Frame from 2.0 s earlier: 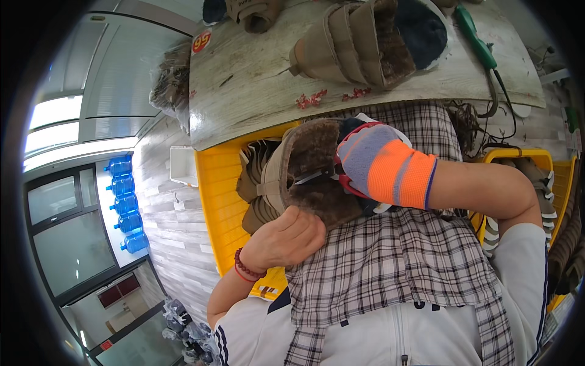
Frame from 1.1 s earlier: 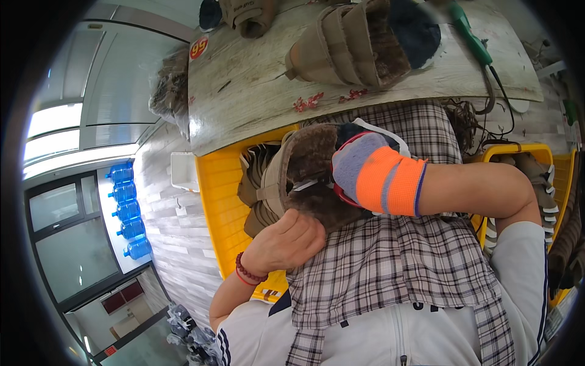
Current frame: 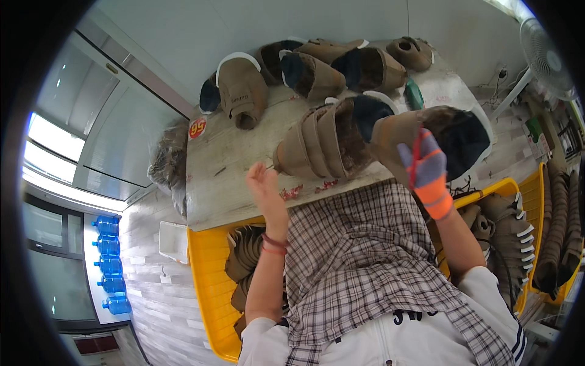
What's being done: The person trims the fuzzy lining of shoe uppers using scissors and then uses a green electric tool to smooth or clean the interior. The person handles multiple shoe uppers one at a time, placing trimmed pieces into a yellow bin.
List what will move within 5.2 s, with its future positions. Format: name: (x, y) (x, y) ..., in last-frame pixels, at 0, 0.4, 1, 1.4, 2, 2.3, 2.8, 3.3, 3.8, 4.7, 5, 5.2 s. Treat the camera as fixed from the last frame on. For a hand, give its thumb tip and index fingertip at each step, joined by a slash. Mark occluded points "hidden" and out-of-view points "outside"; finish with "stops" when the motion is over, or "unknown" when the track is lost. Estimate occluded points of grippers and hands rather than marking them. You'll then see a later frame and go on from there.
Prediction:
red-handled scissors: (417, 151) (370, 107) (380, 124) (390, 140) (286, 253) (289, 248) (292, 253) (300, 255) (319, 248) (310, 263) (314, 252) (307, 243)
brown fur-lined shoe upper: (430, 142) (367, 119) (376, 127) stops
brown fur-lined shoe upper: (241, 90) (241, 90) (234, 91) (170, 187) (240, 259) (263, 269) (276, 271) (276, 264) (294, 261) (294, 256) (293, 259) (268, 251)
left hand: (280, 174)/(274, 165) (284, 147)/(294, 143) (257, 128)/(247, 126) (169, 233)/(172, 221) (226, 301)/(230, 296) (234, 294)/(240, 287) (239, 290)/(249, 288) (247, 288)/(248, 292) (272, 289)/(281, 287) (272, 288)/(278, 283) (268, 289)/(276, 283) (243, 297)/(251, 285)
right hand: (399, 147)/(403, 131) (352, 123)/(347, 112) (375, 132)/(367, 128) (379, 146)/(374, 140) (300, 256)/(296, 240) (299, 250)/(303, 239) (304, 255)/(305, 241) (315, 259)/(313, 245) (335, 253)/(333, 242) (324, 264)/(324, 253) (326, 255)/(323, 241) (316, 259)/(315, 242)

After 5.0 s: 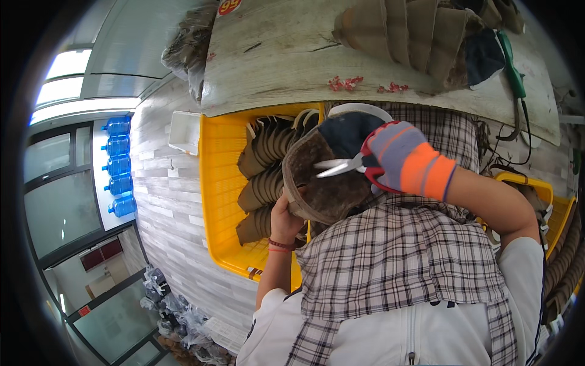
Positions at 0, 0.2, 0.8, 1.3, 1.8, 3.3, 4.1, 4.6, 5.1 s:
red-handled scissors: (360, 163) (363, 150) (514, 101) (475, 48) (520, 75) (465, 46) (444, 18) (431, 36) (494, 65)
stack of nested brown shoe uppers: (402, 35) (402, 35) (402, 35) (412, 37) (392, 39) (398, 21) (367, 29) (365, 32) (378, 41)
brown fur-lined shoe upper: (334, 165) (307, 146) (531, 99) (487, 65) (490, 61) (461, 41) (444, 30) (447, 37) (452, 40)
left hand: (286, 193)/(297, 188) (255, 200)/(268, 186) (324, 40)/(331, 36) (342, 27)/(353, 26) (327, 34)/(336, 34) outside (406, 25)/outside (401, 0)/outside outside
right hand: (373, 171)/(375, 153) (370, 175)/(373, 151) (495, 79)/(511, 75) (455, 43)/(447, 32) (492, 69)/(492, 49) (441, 51)/(446, 39) (427, 35)/(421, 19) (421, 39)/(416, 29) (492, 65)/(469, 53)

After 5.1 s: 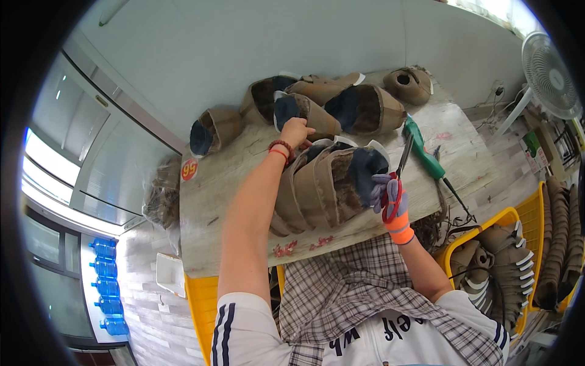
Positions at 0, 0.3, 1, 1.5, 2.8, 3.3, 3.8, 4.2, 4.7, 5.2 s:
red-handled scissors: (399, 176) (416, 180) (324, 292) (328, 300) (331, 303) (327, 304) (320, 306) (325, 299) (321, 301) (318, 303)
brown fur-lined shoe upper: (306, 115) (260, 108) (295, 321) (298, 309) (304, 300) (302, 300) (304, 300) stops
left hand: (312, 130)/(306, 131) (251, 133)/(246, 124) (280, 345)/(281, 340) (292, 342)/(293, 337) (279, 328)/(286, 322) (287, 333)/(290, 317) (285, 328)/(287, 323) (285, 327)/(288, 325) (283, 324)/(288, 319) (284, 324)/(290, 319)
right hand: (395, 180)/(375, 178) (410, 181)/(393, 177) (339, 292)/(335, 280) (343, 300)/(339, 289) (342, 304)/(341, 294) (336, 307)/(338, 294) (330, 306)/(332, 294) (339, 299)/(337, 288) (334, 302)/(333, 290) (330, 303)/(328, 291)

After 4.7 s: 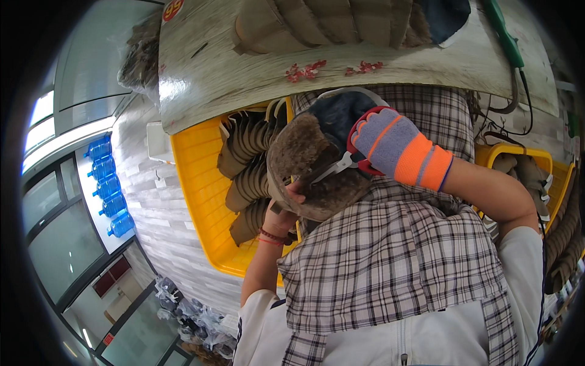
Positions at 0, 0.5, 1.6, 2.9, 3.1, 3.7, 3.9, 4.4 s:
red-handled scissors: (349, 160) (343, 161) (466, 3) (494, 51) (499, 62) (465, 75) (451, 98) (360, 155)
stack of nested brown shoe uppers: (338, 22) (338, 22) outside (352, 12) stops
brown fur-lined shoe upper: (322, 156) (324, 156) (468, 27) (450, 14) (450, 14) (450, 14) (450, 14) hidden
brown fur-lined shoe upper: hidden hidden hidden outside (178, 43) (174, 73) (171, 139) (321, 174)
left hand: (288, 188)/(296, 181) (289, 189)/(297, 181) outside outside (124, 58)/(133, 69) (144, 115)/(141, 113) (144, 177)/(131, 173) (286, 195)/(259, 175)
right hand: (366, 164)/(369, 146) (360, 164)/(360, 147) (438, 14)/(447, 2) (495, 56)/(468, 39) (499, 64)/(471, 45) (461, 82)/(438, 68) (433, 119)/(418, 87) (377, 163)/(376, 147)

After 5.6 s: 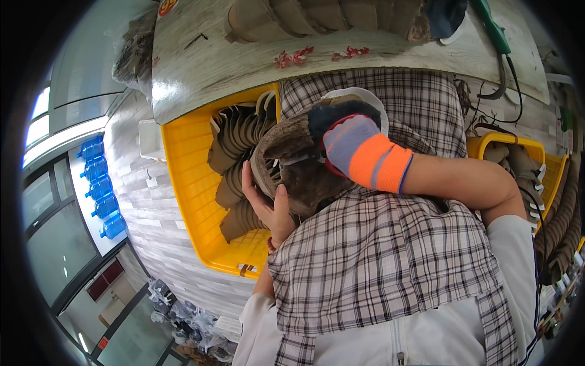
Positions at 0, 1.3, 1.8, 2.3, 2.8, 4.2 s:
red-handled scissors: (320, 154) (351, 140) (398, 170) (397, 172) (380, 130) (405, 139)
brown fur-lined shoe upper: (313, 156) (316, 150) (316, 146) (316, 145) (315, 144) (377, 131)
left hand: (282, 185)/(246, 164) (284, 173)/(252, 155) (276, 170)/(247, 157) (277, 170)/(249, 157) (275, 168)/(250, 153) (377, 193)/(321, 113)
right hand: (337, 160)/(344, 149) (363, 156)/(370, 136) (409, 181)/(414, 162) (407, 180)/(410, 165) (395, 140)/(397, 121) (372, 187)/(355, 130)

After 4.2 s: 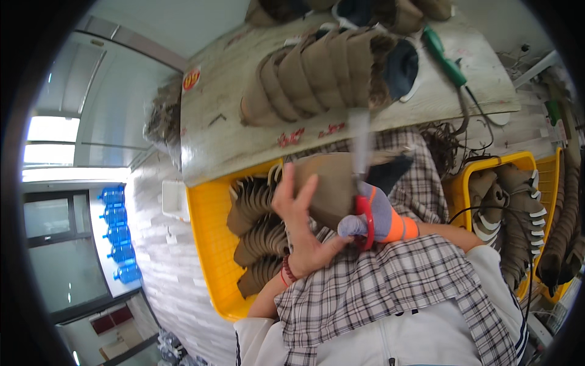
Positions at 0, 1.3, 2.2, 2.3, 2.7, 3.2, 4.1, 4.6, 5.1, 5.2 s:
red-handled scissors: (361, 188) (399, 73) (424, 76) (421, 73) (410, 104) (330, 184) (322, 191) (337, 175) (337, 170) (348, 173)
brown fur-lined shoe upper: (343, 186) (397, 79) (404, 85) (398, 80) hidden hidden hidden hidden hidden hidden
brown fur-lined shoe upper: (274, 11) (274, 11) (230, 11) (185, 30) (268, 162) (303, 185) (310, 184) (311, 184) (316, 184) (329, 176)
left hand: (344, 228)/(300, 179) (223, 94)/(232, 103) (194, 48)/(197, 42) (161, 88)/(163, 77) (224, 214)/(225, 195) (267, 229)/(268, 212) (273, 228)/(274, 211) (271, 222)/(274, 205) (273, 222)/(272, 204) (284, 222)/(282, 203)
right hand: (338, 222)/(328, 188) (392, 80)/(381, 73) (415, 85)/(406, 74) (413, 82)/(406, 72) (393, 97)/(390, 80) (341, 188)/(339, 173) (334, 195)/(337, 179) (348, 183)/(349, 167) (339, 186)/(342, 169) (338, 203)/(341, 180)

